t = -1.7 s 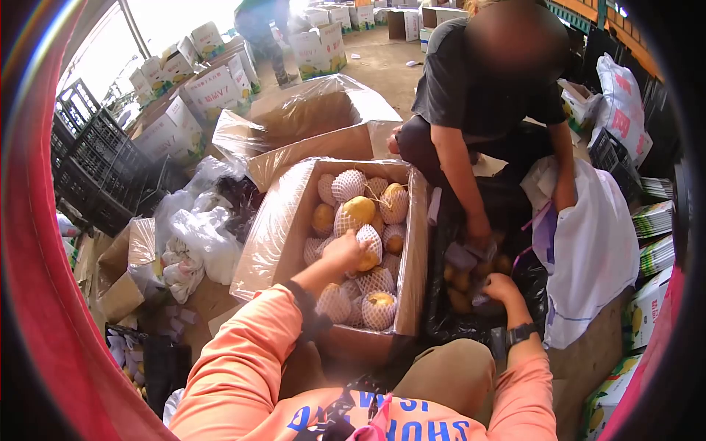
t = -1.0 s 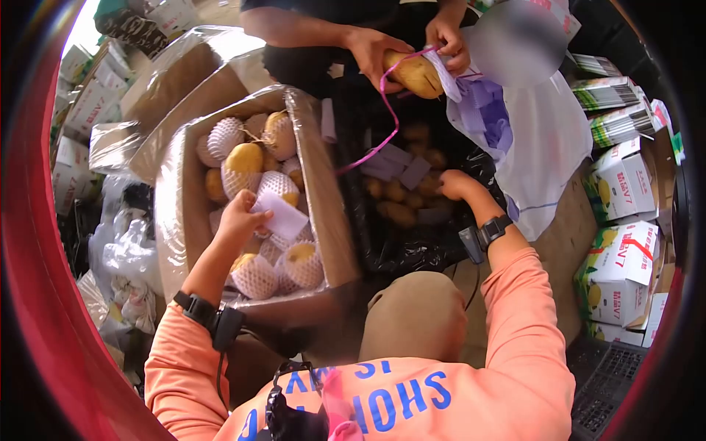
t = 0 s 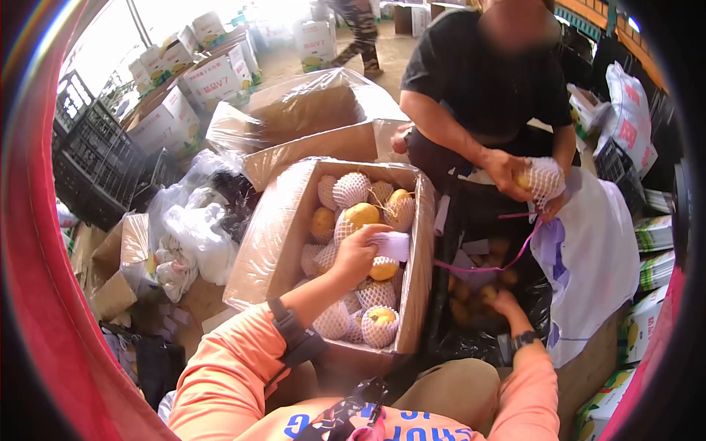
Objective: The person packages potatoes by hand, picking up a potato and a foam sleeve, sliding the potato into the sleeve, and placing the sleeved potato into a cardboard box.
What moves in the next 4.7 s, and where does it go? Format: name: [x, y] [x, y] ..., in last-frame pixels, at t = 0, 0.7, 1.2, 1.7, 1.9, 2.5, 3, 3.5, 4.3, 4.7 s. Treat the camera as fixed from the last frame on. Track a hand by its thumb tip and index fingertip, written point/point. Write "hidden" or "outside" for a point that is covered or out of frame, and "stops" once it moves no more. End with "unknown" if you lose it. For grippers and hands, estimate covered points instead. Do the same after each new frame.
yellow potato: [490, 293] [441, 304] [360, 231] [345, 275] stops
white foam sleeve: [390, 246] [380, 242] [371, 239] [345, 273] stops
yellow potato: hidden hidden hidden hidden hidden hidden hidden hidden [411, 304] [388, 292]
white foam sleeve: hidden hidden hidden hidden hidden [483, 266] [393, 257] [396, 258] [405, 279] [412, 296]
left hand: [382, 249]/[388, 230] [408, 317]/[423, 262] [370, 254]/[347, 201] [351, 299]/[344, 282] [347, 279]/[350, 257] [387, 250]/[393, 230] [396, 252]/[390, 239] [386, 251]/[382, 246] [369, 301]/[397, 272] [390, 296]/[373, 243]
right hand: [484, 301]/[495, 287] [455, 307]/[441, 275] [439, 284]/[456, 242] [493, 281]/[494, 265] [511, 285]/[509, 282] [477, 277]/[478, 274] [463, 278]/[460, 272] [458, 290]/[463, 273] [432, 302]/[416, 284] [408, 310]/[420, 281]

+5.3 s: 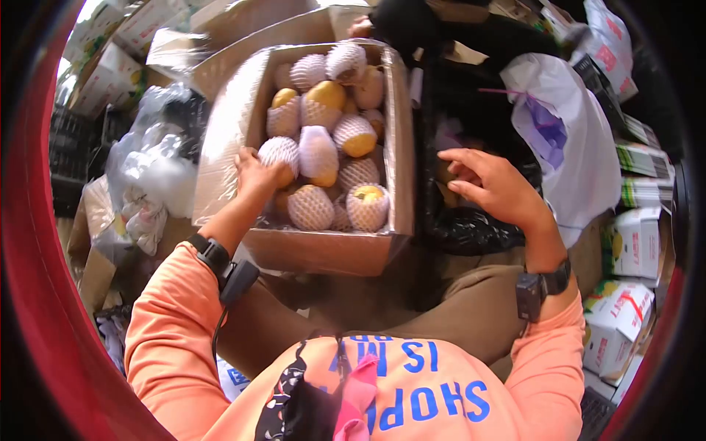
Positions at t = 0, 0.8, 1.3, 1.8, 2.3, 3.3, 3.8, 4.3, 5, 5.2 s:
yellow potato: hidden hidden hidden hidden [463, 176] [427, 105] [328, 113] [252, 182] [269, 205] [271, 206]
white foam sleeve: hidden [448, 132] [437, 126] [339, 139] [353, 102] [465, 134] [349, 118] [256, 185] [266, 215] [271, 216]
left hand: [278, 161]/[248, 154] [349, 132]/[341, 124] [431, 136]/[423, 99] [327, 124]/[322, 102] [348, 112]/[346, 87] [399, 117]/[406, 83] [335, 128]/[316, 70] [246, 190]/[261, 159] [259, 215]/[285, 194] [265, 210]/[288, 193]
right hand: [457, 185]/[448, 156] [453, 154]/[455, 145] [453, 147]/[459, 138] [496, 180]/[500, 182] [450, 177]/[449, 171] [467, 109]/[452, 97] [409, 135]/[412, 92] [441, 186]/[432, 166] [483, 188]/[476, 163] [524, 174]/[522, 162]

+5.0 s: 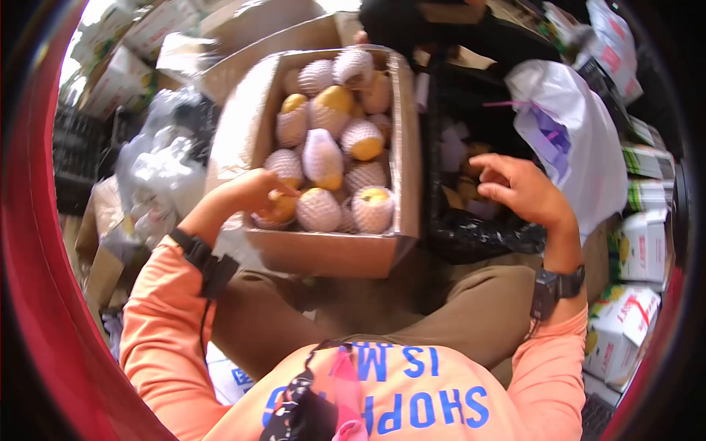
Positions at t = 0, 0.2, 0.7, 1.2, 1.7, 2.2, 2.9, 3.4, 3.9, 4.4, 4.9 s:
yellow potato: hidden hidden hidden hidden hidden hidden hidden hidden hidden [413, 79] [319, 108]
white foam sleeve: hidden [496, 209] [467, 209] [431, 145] [341, 142] [372, 142] [363, 158] [362, 146] [364, 105] [361, 103] [354, 99]
pink plastic string: [500, 105] [500, 105] [500, 105] [450, 165] [496, 104] [542, 135] [469, 122] [498, 52] [493, 93] stops
left hand: [267, 217]/[293, 197] [273, 211]/[295, 195] [442, 164]/[450, 146] [440, 140]/[432, 111] [348, 128]/[342, 122] [373, 142]/[367, 135] [380, 157]/[373, 147] [358, 137]/[354, 129] [358, 112]/[352, 85] [393, 93]/[388, 55] [304, 104]/[297, 56]
right hand: [486, 190]/[479, 165] [528, 177]/[526, 165] [477, 197]/[474, 194] [479, 158]/[483, 156] [473, 167]/[473, 163] [516, 145]/[519, 144] [431, 190]/[438, 183] [512, 96]/[511, 88] [488, 159]/[493, 158] [458, 52]/[441, 52] [373, 93]/[370, 51]

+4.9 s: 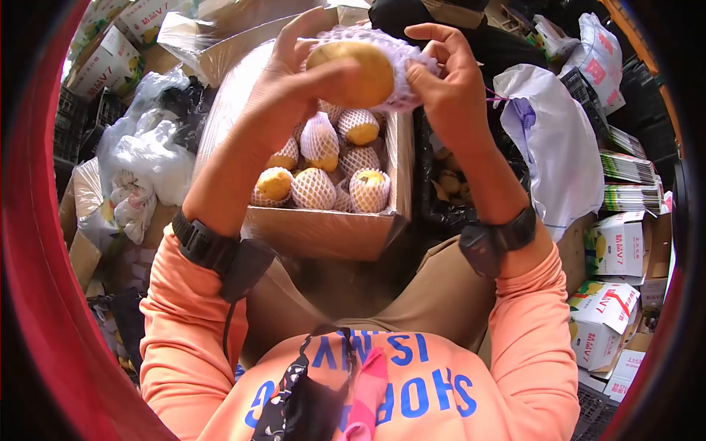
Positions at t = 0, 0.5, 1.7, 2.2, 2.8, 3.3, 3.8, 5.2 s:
yellow potato: [355, 73] [290, 125] [283, 119] stops
white foam sleeve: [388, 68] [290, 125] [283, 119] stops
yellow potato: hidden hidden hidden [461, 150] [421, 93] [406, 87] [403, 88] [352, 155]
white foam sleeve: hidden hidden [392, 104] [345, 111] [361, 90] [375, 56] [429, 107] [352, 156]
left hand: [345, 65]/[330, 28] [270, 122]/[290, 103] [394, 102]/[393, 81] [347, 96]/[337, 88] [336, 88]/[334, 71] [360, 76]/[353, 60] [376, 81]/[389, 63] [373, 134]/[378, 115]
right hand: [401, 68]/[400, 34] [505, 135]/[502, 132] [454, 171]/[456, 169] [459, 157]/[465, 143] [441, 93]/[435, 74] [420, 85]/[414, 78] [450, 90]/[412, 81] [503, 115]/[497, 106]

